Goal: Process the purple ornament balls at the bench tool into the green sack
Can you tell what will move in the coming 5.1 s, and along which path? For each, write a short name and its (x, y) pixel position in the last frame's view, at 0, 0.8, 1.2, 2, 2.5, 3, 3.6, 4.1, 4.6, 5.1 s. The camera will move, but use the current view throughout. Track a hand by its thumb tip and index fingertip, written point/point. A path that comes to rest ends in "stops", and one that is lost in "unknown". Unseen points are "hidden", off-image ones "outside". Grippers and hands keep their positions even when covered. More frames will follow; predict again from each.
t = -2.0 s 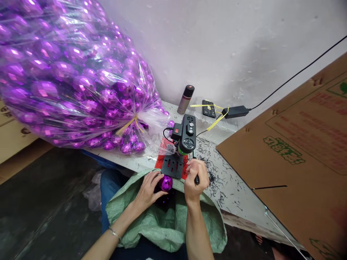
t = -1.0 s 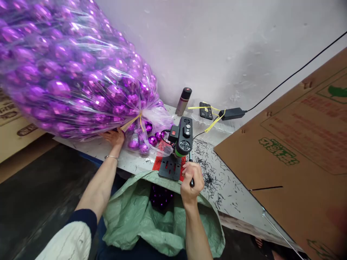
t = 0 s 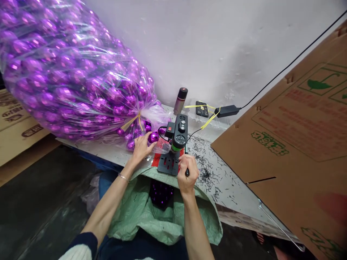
black drill press lever: (187, 172) (188, 171) (188, 172) (183, 176) (183, 176) (187, 171) (189, 170) (192, 167) (193, 166) (191, 169)
purple ornament ball: (153, 137) (167, 156) (170, 155) (169, 155) (168, 158) (160, 180) hidden hidden hidden hidden
purple ornament ball: hidden hidden hidden hidden hidden hidden (153, 142) (161, 159) (170, 157) (171, 158)
left hand: (155, 142)/(150, 133) (170, 163)/(165, 153) (174, 163)/(171, 152) (174, 164)/(170, 152) (175, 164)/(170, 152) (159, 149)/(158, 139) (153, 139)/(154, 136) (165, 160)/(160, 152) (172, 162)/(167, 152) (172, 164)/(169, 153)
right hand: (184, 159)/(178, 166) (184, 158)/(179, 165) (185, 159)/(179, 165) (182, 166)/(176, 170) (184, 164)/(178, 170) (185, 159)/(178, 165) (186, 157)/(180, 165) (188, 153)/(182, 163) (188, 152)/(182, 163) (187, 156)/(181, 164)

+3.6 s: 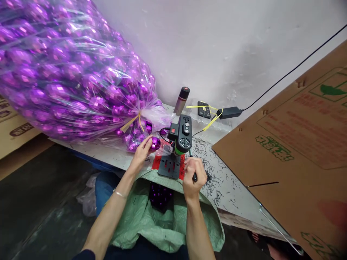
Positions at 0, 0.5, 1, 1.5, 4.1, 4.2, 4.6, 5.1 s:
purple ornament ball: (155, 144) (162, 161) (172, 160) (172, 160) hidden hidden hidden hidden
purple ornament ball: hidden hidden hidden hidden hidden (160, 140) (147, 153) (139, 161)
left hand: (154, 141)/(155, 137) (167, 163)/(161, 154) (173, 165)/(168, 154) (173, 167)/(170, 155) unknown

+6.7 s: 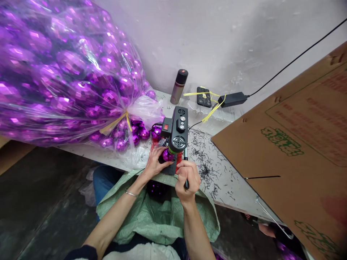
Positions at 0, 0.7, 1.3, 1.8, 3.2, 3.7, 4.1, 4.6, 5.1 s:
purple ornament ball: (168, 155) (168, 157) (169, 157) (169, 157) (161, 198) hidden hidden hidden hidden
purple ornament ball: (144, 134) (144, 134) (144, 134) (144, 134) (144, 134) (142, 130) (149, 152) (165, 158) (169, 156)
left hand: (172, 162)/(168, 148) (172, 164)/(168, 150) (172, 164)/(169, 150) (172, 165)/(169, 150) (164, 208)/(165, 185) (148, 136)/(149, 131) (152, 152)/(149, 141) (167, 162)/(163, 152) (170, 161)/(167, 150)

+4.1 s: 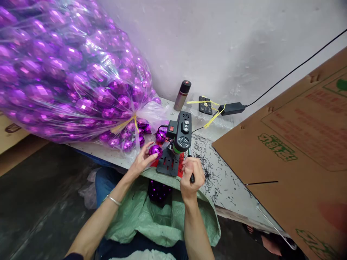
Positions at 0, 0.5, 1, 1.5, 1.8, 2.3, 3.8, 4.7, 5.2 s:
black drill press lever: (192, 178) (192, 180) (191, 180) (186, 182) (186, 182) (186, 183) (181, 182) stops
purple ornament ball: (155, 152) (168, 159) (172, 158) stops
left hand: (157, 153)/(154, 143) (170, 164)/(166, 154) (173, 163)/(170, 152) stops
right hand: (190, 163)/(182, 172) (189, 164)/(181, 172) (188, 166)/(181, 172) (184, 171)/(178, 174) (183, 171)/(178, 175) (185, 171)/(178, 175) (182, 172)/(176, 175) (178, 173)/(175, 175) (179, 173)/(175, 174)

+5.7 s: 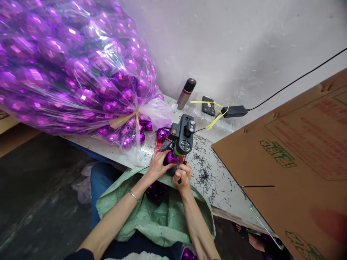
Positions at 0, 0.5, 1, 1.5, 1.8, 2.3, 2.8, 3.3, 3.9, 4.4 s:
black drill press lever: (179, 181) (181, 182) (201, 176) (195, 181) (195, 180) (194, 181) (195, 181) (200, 179) (197, 181) (187, 184)
purple ornament ball: (172, 157) (172, 158) (162, 166) (156, 188) (157, 196) hidden hidden hidden hidden hidden
purple ornament ball: (162, 134) (162, 134) (162, 134) (162, 134) (162, 134) (162, 132) (153, 150) (166, 157) (171, 157) (172, 158)
left hand: (174, 163)/(171, 151) (174, 163)/(171, 151) (166, 174)/(161, 160) (159, 195)/(155, 179) (159, 201)/(155, 178) (165, 137)/(162, 130) (151, 149)/(153, 146) (170, 160)/(164, 150) (174, 163)/(170, 151) (174, 163)/(171, 151)
right hand: (178, 173)/(175, 174) (180, 174)/(176, 175) (196, 161)/(189, 169) (192, 165)/(186, 172) (192, 166)/(185, 172) (191, 166)/(185, 174) (192, 166)/(185, 174) (194, 163)/(187, 170) (193, 165)/(186, 172) (187, 173)/(180, 174)

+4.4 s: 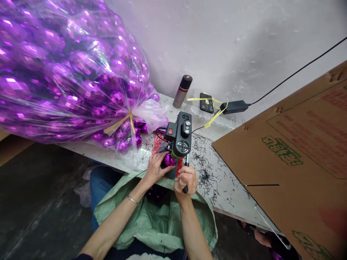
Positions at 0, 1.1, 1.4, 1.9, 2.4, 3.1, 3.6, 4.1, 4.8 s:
black drill press lever: (185, 188) (192, 187) (194, 188) (190, 187) (196, 184) (195, 186) (185, 189) (180, 186) (195, 184)
purple ornament ball: (170, 160) (170, 162) (166, 178) hidden hidden hidden hidden hidden hidden
purple ornament ball: hidden hidden (133, 143) (137, 141) (154, 163) (171, 160) (170, 160) (169, 161) (164, 169)
left hand: (173, 165)/(168, 153) (173, 165)/(169, 152) (169, 183)/(163, 161) (140, 142)/(139, 133) (155, 159)/(156, 152) (172, 165)/(170, 152) (172, 166)/(169, 152) (173, 166)/(170, 152) (169, 171)/(166, 156)
right hand: (184, 177)/(177, 179) (189, 171)/(181, 179) (191, 169)/(182, 179) (189, 171)/(181, 181) (191, 167)/(184, 177) (190, 169)/(182, 177) (184, 177)/(177, 179) (182, 178)/(174, 180) (192, 168)/(184, 178)

